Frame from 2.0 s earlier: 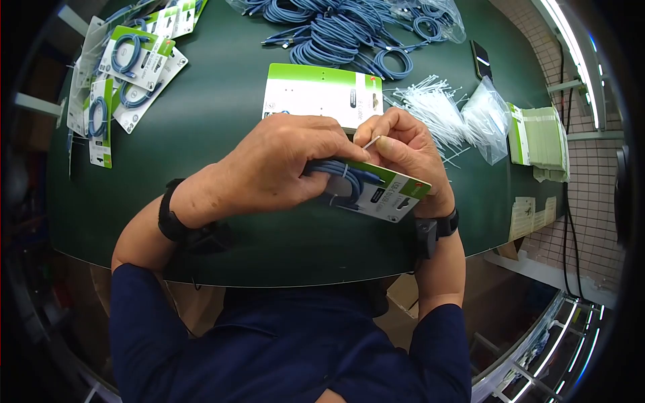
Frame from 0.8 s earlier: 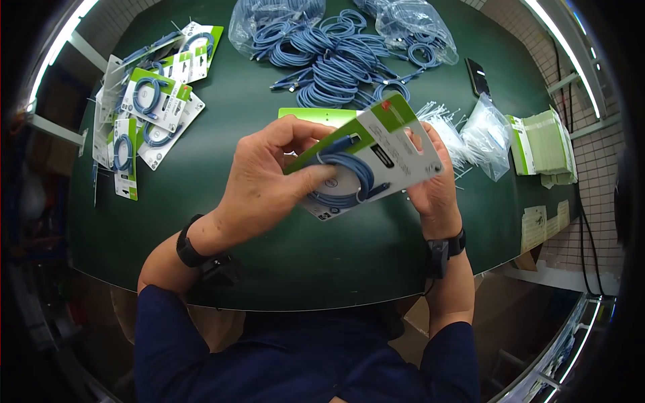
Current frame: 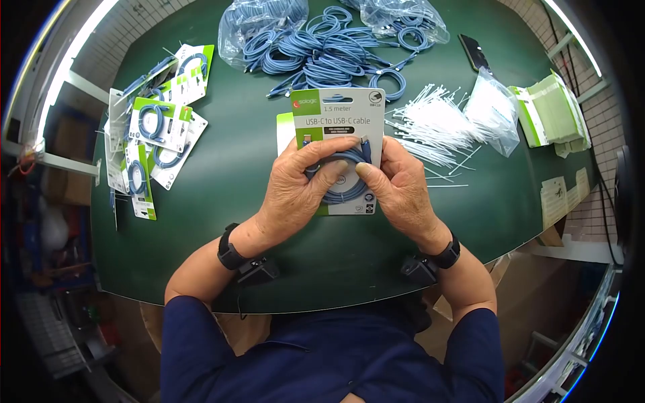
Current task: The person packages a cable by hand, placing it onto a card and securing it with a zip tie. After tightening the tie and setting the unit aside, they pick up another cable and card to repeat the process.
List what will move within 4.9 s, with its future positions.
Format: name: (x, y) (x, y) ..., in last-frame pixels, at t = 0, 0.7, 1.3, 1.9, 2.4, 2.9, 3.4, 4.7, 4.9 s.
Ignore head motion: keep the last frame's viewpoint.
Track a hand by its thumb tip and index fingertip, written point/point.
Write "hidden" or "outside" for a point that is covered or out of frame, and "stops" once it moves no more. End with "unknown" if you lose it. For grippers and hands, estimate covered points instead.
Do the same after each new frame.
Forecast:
green and white card with coiled blue cable: (339, 151) (353, 158) (353, 155) (359, 147) (371, 137) (355, 153) (345, 170) (336, 163) (335, 158)
left hand: (345, 167)/(353, 141) (355, 171)/(354, 155) (349, 161)/(363, 151) (343, 163)/(349, 128) (347, 176)/(351, 161) (321, 161)/(313, 131) (327, 156)/(308, 104) (334, 158)/(328, 145) (331, 157)/(325, 142)
right hand: (357, 167)/(354, 144) (352, 155)/(354, 139) (375, 145)/(366, 126) (381, 144)/(381, 116) (394, 149)/(397, 124) (430, 135)/(480, 95) (362, 175)/(370, 140) (357, 172)/(350, 155) (354, 172)/(348, 150)

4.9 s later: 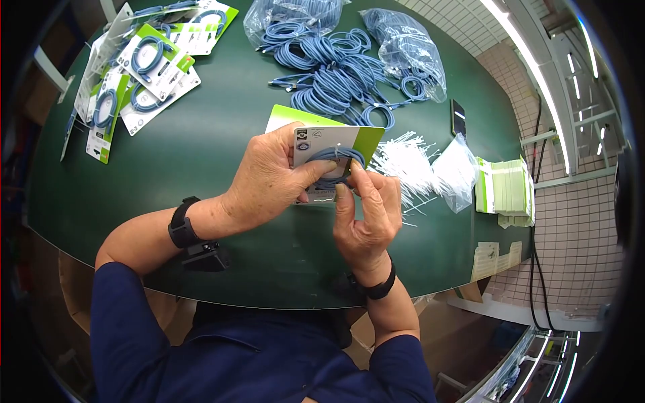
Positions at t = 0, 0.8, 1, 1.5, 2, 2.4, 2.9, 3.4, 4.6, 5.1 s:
green and white card with coiled blue cable: (334, 166) (336, 167) (335, 159) (319, 105) (321, 89) (343, 140) (341, 149) (335, 148) (328, 145) (328, 144)
white zip tie: hidden hidden hidden hidden hidden (393, 162) (394, 161) (423, 178) (392, 209) (393, 209)
left hand: (331, 164)/(328, 148) (329, 168)/(330, 149) (330, 158)/(333, 143) (305, 106)/(306, 82) (303, 104)/(315, 74) (333, 164)/(340, 126) (335, 180)/(347, 151) (333, 179)/(340, 152) (327, 179)/(320, 161) (326, 179)/(318, 163)
right hand: (343, 185)/(353, 163) (307, 198)/(307, 164) (340, 204)/(346, 192) (381, 196)/(386, 196) (396, 172)/(402, 175) (388, 168)/(393, 153) (400, 163)/(394, 154) (411, 172)/(415, 159) (386, 219)/(404, 210) (379, 224)/(400, 213)

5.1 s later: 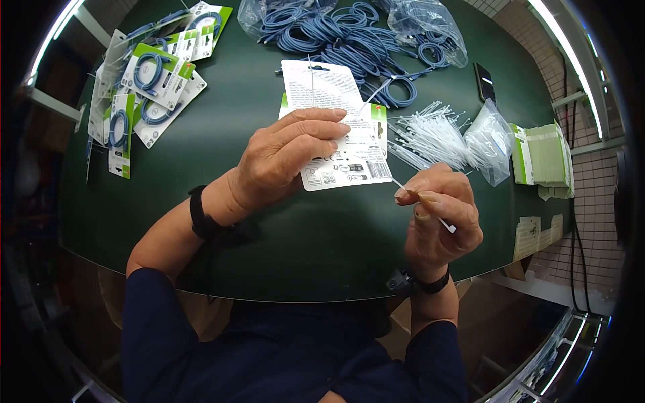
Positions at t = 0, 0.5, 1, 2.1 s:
green and white card with coiled blue cable: (336, 127) (337, 130) (336, 175) (345, 184)
white zip tie: (411, 194) (400, 190) (383, 201) (354, 191)
left hand: (340, 165)/(326, 149) (342, 169)/(330, 151) (335, 208)/(341, 199) (344, 159)/(348, 131)
right hand: (397, 213)/(420, 199) (385, 197)/(401, 185) (379, 210)/(382, 197) (355, 178)/(352, 175)

